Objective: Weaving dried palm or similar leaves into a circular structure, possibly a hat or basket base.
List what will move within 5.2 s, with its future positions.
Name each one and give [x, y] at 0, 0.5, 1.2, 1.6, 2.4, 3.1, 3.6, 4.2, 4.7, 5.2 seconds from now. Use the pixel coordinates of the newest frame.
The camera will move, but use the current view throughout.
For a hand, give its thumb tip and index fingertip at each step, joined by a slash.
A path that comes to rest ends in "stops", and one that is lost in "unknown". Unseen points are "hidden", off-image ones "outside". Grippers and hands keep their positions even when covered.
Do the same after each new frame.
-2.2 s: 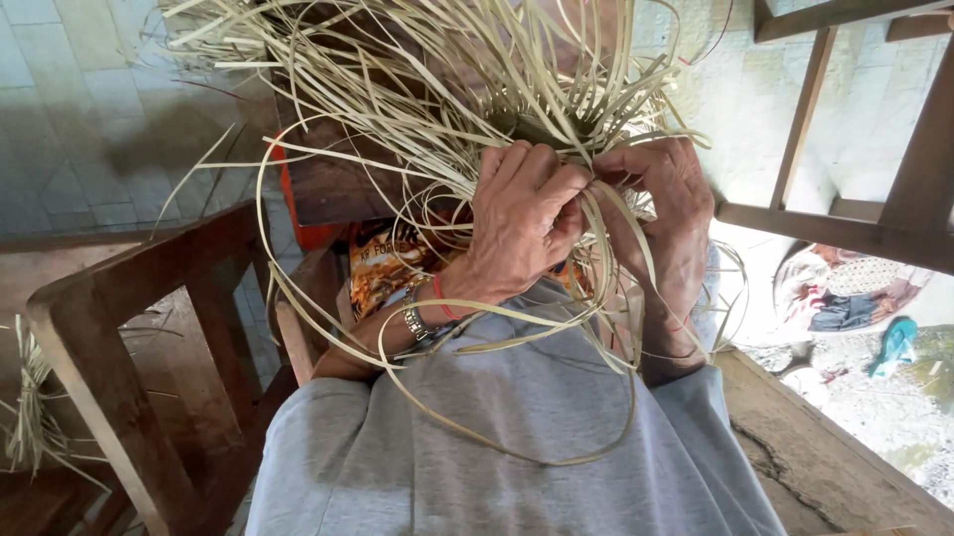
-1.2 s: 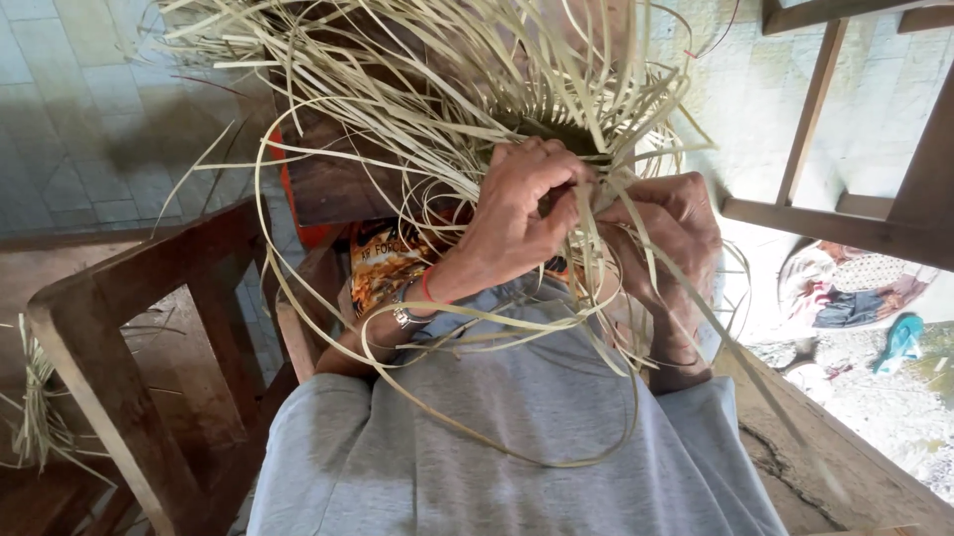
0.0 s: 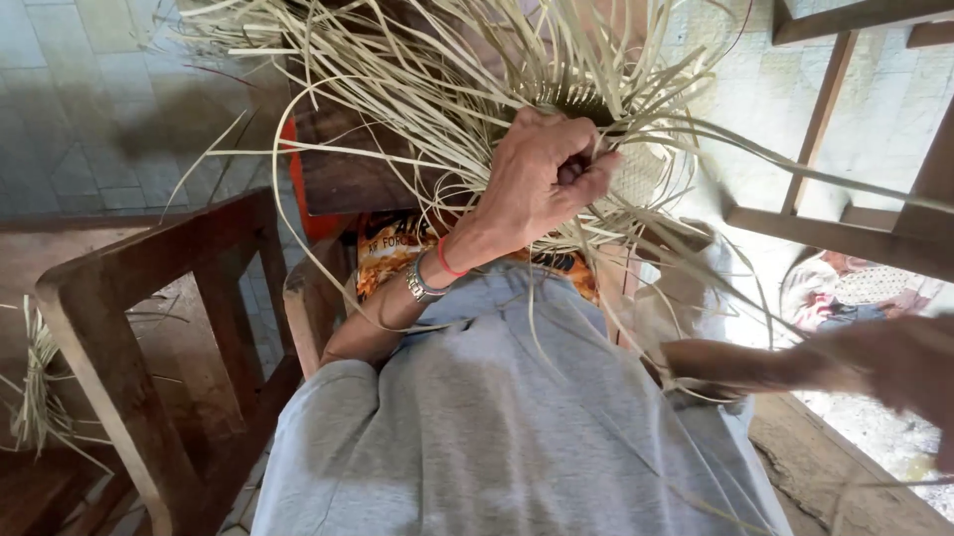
partly woven palm-leaf basket: [589, 131] [594, 134] [584, 140] [576, 137] [561, 145] [548, 154] [566, 143] [571, 137] [579, 133] [585, 122]
left hand: [602, 163]/[573, 187] [627, 155]/[580, 178] [580, 169]/[539, 169] [592, 170]/[549, 210] [583, 178]/[588, 193] [587, 174]/[541, 217] [573, 184]/[564, 192] [526, 208]/[539, 170] [463, 167]/[467, 155] [365, 110]/[324, 25]

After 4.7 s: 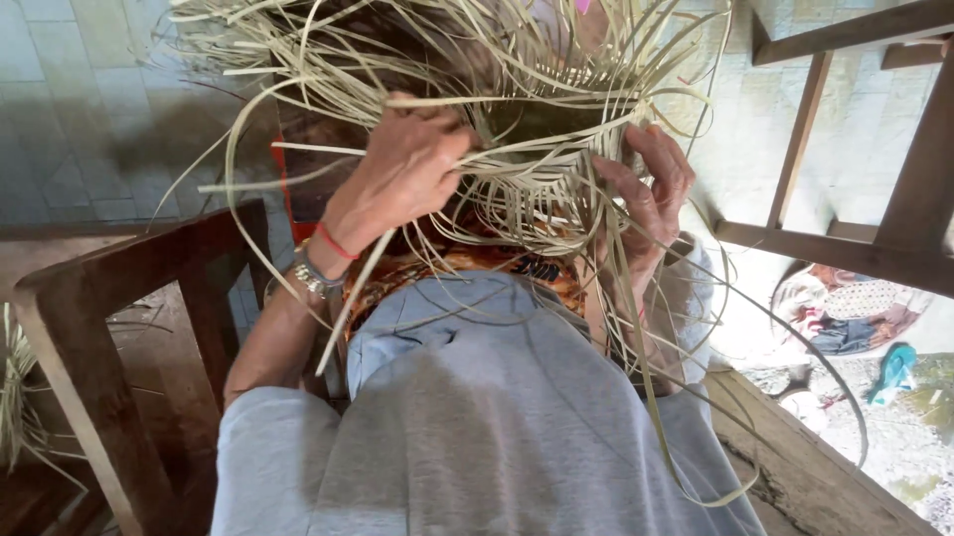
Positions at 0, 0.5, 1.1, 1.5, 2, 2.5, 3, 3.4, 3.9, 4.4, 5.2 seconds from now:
partly woven palm-leaf basket: [566, 131] [570, 117] [538, 128] [530, 142] [536, 136] [560, 126] [560, 123] [550, 126] [537, 135] stops
left hand: [454, 168]/[458, 156] [359, 112]/[319, 26] [519, 169]/[519, 155] [516, 183]/[511, 191] [534, 180]/[536, 192] [566, 161]/[565, 170] [578, 171]/[567, 176] [563, 176]/[549, 196] [515, 191]/[510, 195] [518, 185]/[520, 195] [528, 169]/[549, 176]
right hand: [585, 220]/[598, 157] [564, 199]/[580, 159] [529, 225]/[540, 191] [590, 205]/[600, 162] [599, 162]/[585, 133] [614, 172]/[622, 165] [587, 150]/[594, 150] [584, 126]/[594, 133] [591, 138]/[597, 133] [585, 181]/[610, 169] [553, 203]/[552, 193]

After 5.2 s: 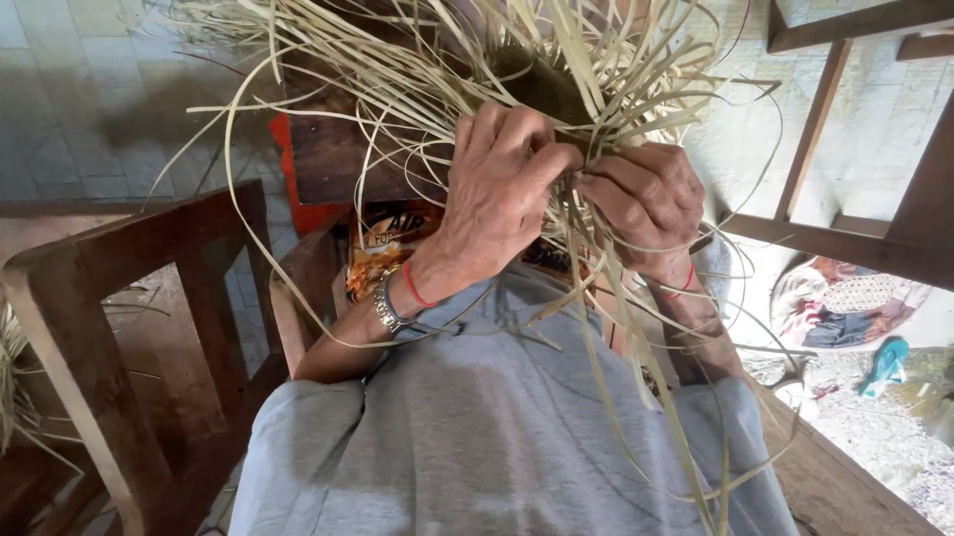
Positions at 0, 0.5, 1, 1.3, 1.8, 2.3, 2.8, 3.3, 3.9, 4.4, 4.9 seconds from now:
partly woven palm-leaf basket: [555, 119] [559, 113] [561, 105] [562, 106] [565, 109] [559, 109] [565, 110] [577, 108] [582, 108] [572, 113] [595, 115]
left hand: [550, 156]/[574, 164] [580, 168]/[588, 164] [583, 175]/[594, 158] [581, 155]/[590, 158] [589, 145]/[602, 151] [591, 155]/[592, 158] [601, 160]/[597, 160] [606, 155]/[609, 177] [607, 148]/[613, 154] [598, 170]/[614, 166] [602, 164]/[585, 183]
right hand: [577, 193]/[576, 182] [597, 190]/[594, 182] [599, 210]/[594, 148] [626, 138]/[623, 130] [607, 164]/[617, 157] [634, 126]/[632, 130] [635, 127]/[633, 135] [647, 123]/[641, 128] [611, 173]/[623, 153] [612, 122]/[618, 124] [631, 89]/[616, 81]

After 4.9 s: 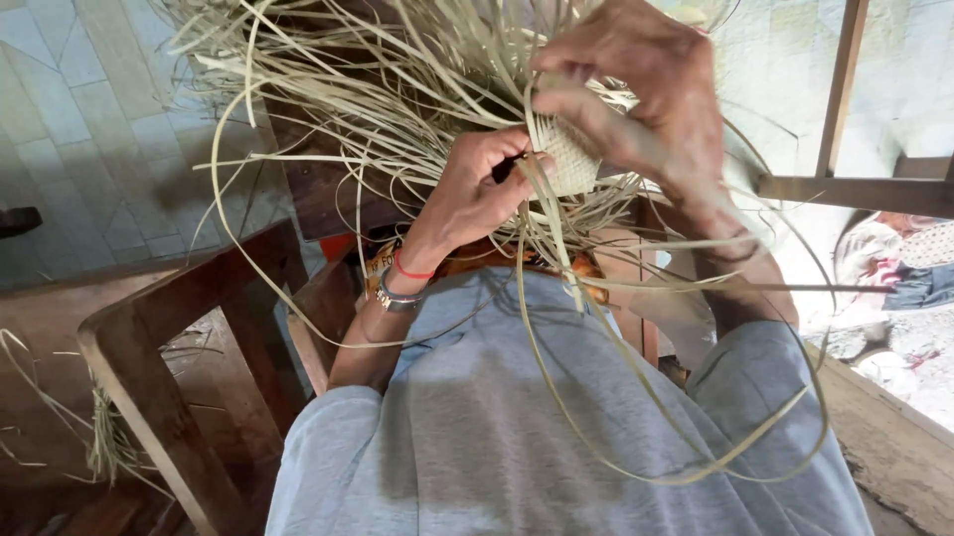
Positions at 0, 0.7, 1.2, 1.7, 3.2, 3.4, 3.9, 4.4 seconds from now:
partly woven palm-leaf basket: [529, 122] [526, 122] [522, 124] [513, 126] [502, 102] [505, 89] [513, 78] [531, 97]
left hand: [553, 166]/[543, 185] [556, 173]/[549, 173] [547, 167]/[538, 182] [537, 166]/[531, 176] [526, 139]/[517, 127] [519, 137]/[500, 126] [512, 118]/[503, 143] [545, 116]/[531, 141]
right hand: [541, 95]/[539, 87] [539, 112]/[545, 122] [536, 114]/[533, 114] [525, 90]/[525, 96] [551, 125]/[537, 119] [527, 124]/[520, 86] [603, 244]/[568, 162] [549, 243]/[542, 257]

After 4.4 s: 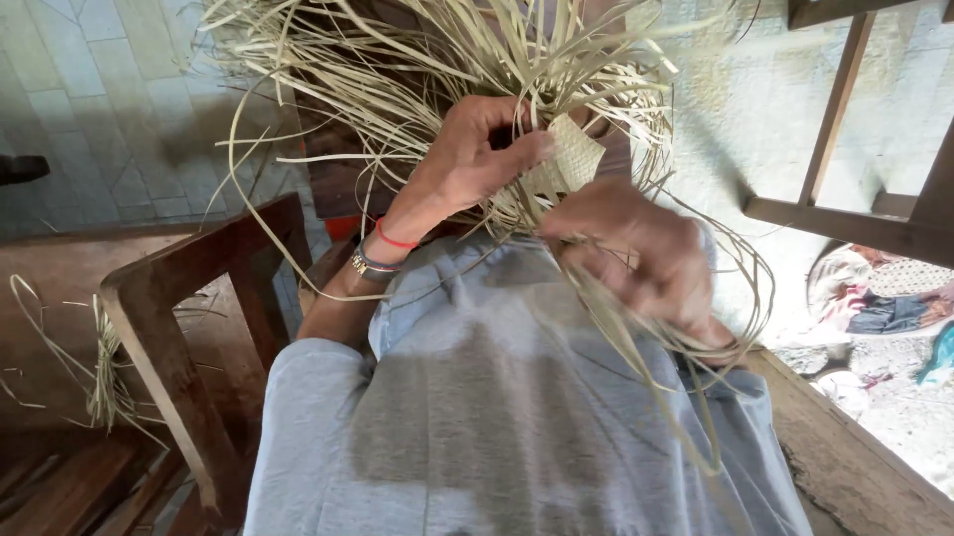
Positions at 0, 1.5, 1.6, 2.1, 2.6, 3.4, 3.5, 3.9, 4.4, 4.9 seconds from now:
partly woven palm-leaf basket: [544, 122] [542, 137] [543, 136] [547, 143] [540, 149] [539, 135] [538, 132] [536, 138] [530, 144] [528, 140]
left hand: [555, 142]/[541, 160] [549, 174]/[535, 178] [556, 171]/[525, 185] [548, 167]/[539, 186] [558, 187]/[559, 190] [547, 164]/[546, 182] [547, 169]/[542, 186] [571, 181]/[557, 193] [562, 171]/[556, 185] [516, 168]/[510, 180]
right hand: [547, 249]/[540, 260] [564, 115]/[541, 115] [553, 115]/[560, 108] [594, 183]/[566, 165] [555, 168]/[548, 159] [570, 169]/[566, 155] [570, 168]/[564, 156] [573, 152]/[567, 149] [544, 93]/[537, 100] [588, 123]/[584, 102]

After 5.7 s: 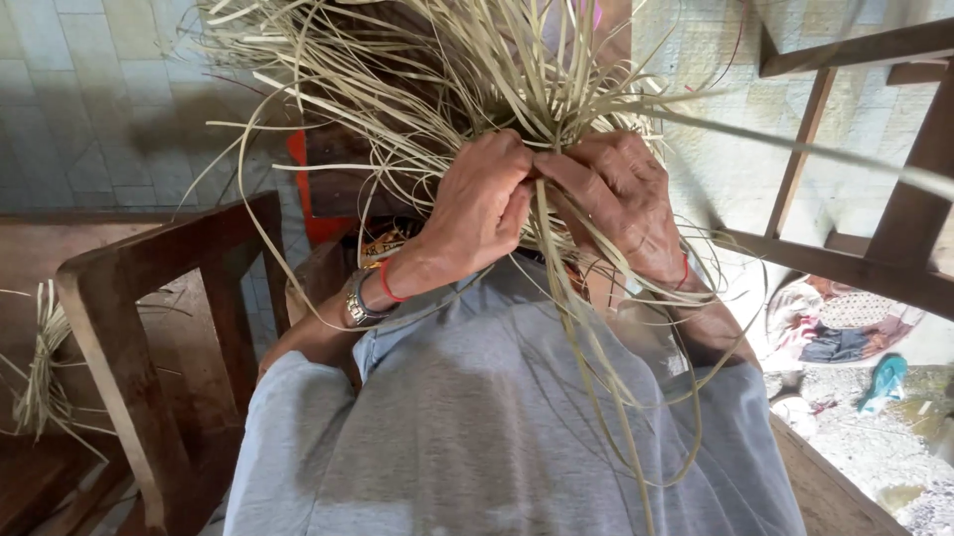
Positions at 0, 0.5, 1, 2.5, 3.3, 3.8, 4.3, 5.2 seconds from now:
partly woven palm-leaf basket: [534, 141] [546, 139] [549, 138] [566, 145] [565, 135] [554, 142] [555, 144] [565, 145]
left hand: [522, 185]/[536, 183] [541, 179]/[561, 180] [548, 191]/[565, 181] [561, 175]/[576, 176] [566, 168]/[587, 172] [551, 182]/[567, 175] [561, 189]/[570, 184] [574, 189]/[570, 197]
right hand: [552, 179]/[544, 168] [552, 187]/[550, 198] [566, 172]/[557, 175] [591, 207]/[590, 191] [600, 210]/[590, 187] [581, 200]/[585, 193] [586, 163]/[583, 152] [607, 156]/[607, 161]

